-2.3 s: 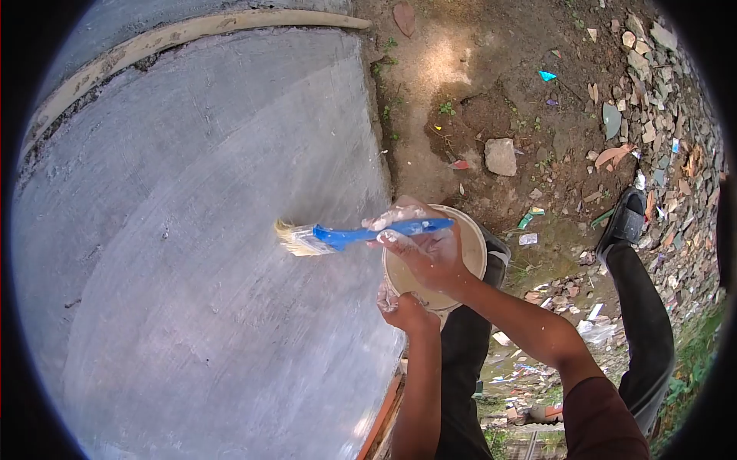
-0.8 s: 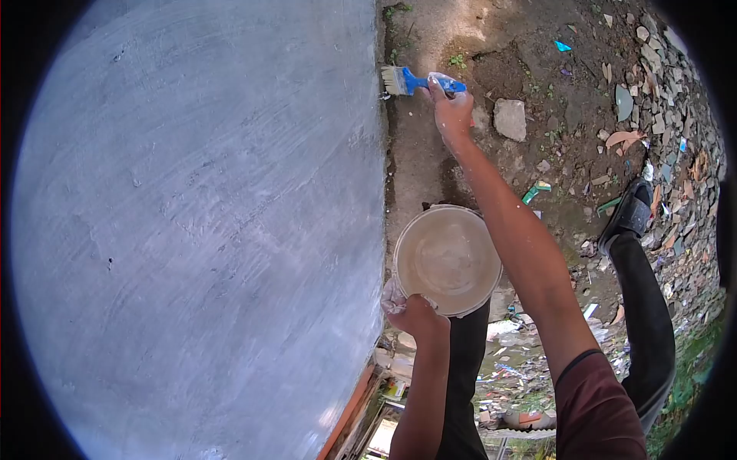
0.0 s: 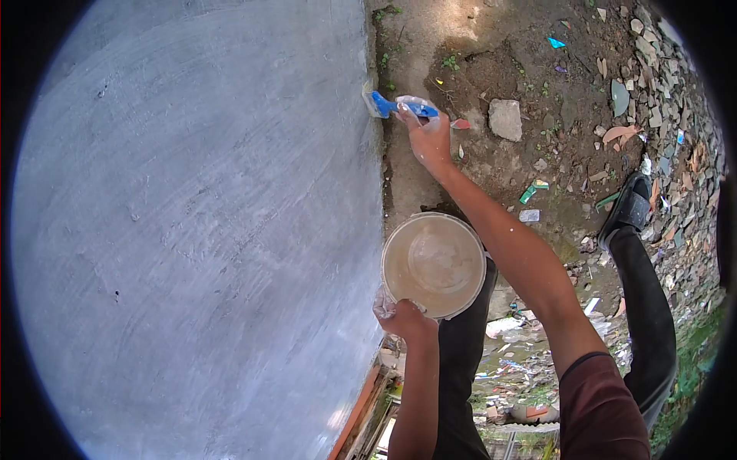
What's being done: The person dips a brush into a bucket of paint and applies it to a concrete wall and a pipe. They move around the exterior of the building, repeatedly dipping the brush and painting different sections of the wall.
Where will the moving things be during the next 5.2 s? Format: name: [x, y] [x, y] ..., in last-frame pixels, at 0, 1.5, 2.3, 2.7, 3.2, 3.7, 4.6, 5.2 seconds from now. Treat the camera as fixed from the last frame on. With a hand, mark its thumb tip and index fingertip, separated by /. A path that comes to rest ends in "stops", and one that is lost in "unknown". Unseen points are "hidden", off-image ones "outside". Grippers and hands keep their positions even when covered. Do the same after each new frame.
white paint bucket: [434, 266] outside hidden hidden hidden hidden hidden hidden
left hand: [402, 293]/[390, 285] outside unknown

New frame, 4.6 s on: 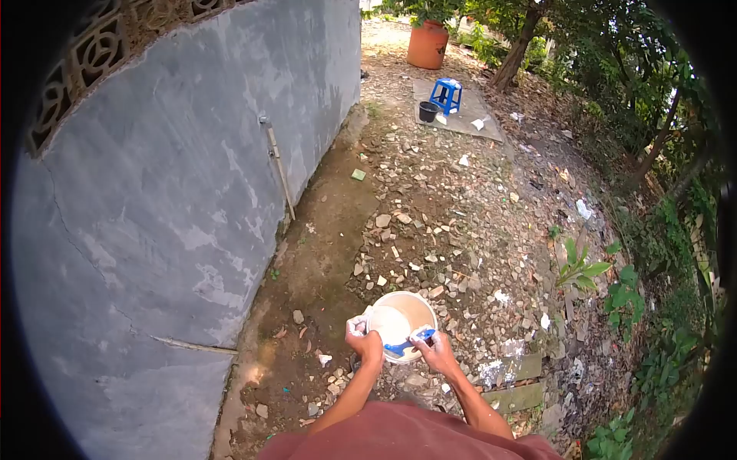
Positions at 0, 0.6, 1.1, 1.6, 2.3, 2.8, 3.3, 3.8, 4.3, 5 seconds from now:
blue-handled paintbrush: [407, 344] [486, 221] [508, 169] [522, 136] [520, 113] [527, 107] [517, 95] [515, 92] [513, 84] [488, 73]
white paint bucket: [400, 327] [466, 232] [498, 176] [512, 137] [508, 118] [510, 101] [503, 92] [501, 86] [500, 80] [482, 73]
left hand: [372, 331]/[364, 317] [456, 233]/[450, 220] [493, 179]/[484, 168] [502, 138]/[498, 131] [501, 118]/[496, 114] [503, 101]/[501, 97] [499, 92]/[497, 89] [497, 86]/[494, 83] [495, 79]/[491, 77] [480, 74]/[474, 73]
right hand: [413, 341]/[413, 341] [492, 227]/[493, 221] [511, 177]/[509, 171] [527, 134]/[527, 135] [523, 112]/[522, 112] [535, 106]/[534, 108] [524, 95]/[523, 96] [520, 92]/[520, 93] [518, 83]/[517, 84] [492, 71]/[490, 72]

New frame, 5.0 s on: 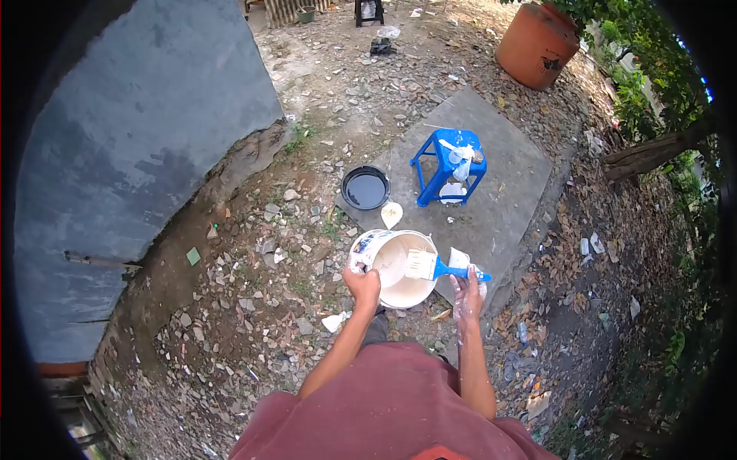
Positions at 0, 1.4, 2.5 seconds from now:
blue-handled paintbrush: [446, 269] [465, 117] [424, 128]
white paint bucket: [396, 268] [423, 131] [413, 134]
left hand: [373, 273]/[364, 252] [403, 136]/[393, 128] [395, 143]/[385, 135]
right hand: [472, 270]/[471, 266] [484, 109]/[477, 111] [427, 125]/[424, 124]

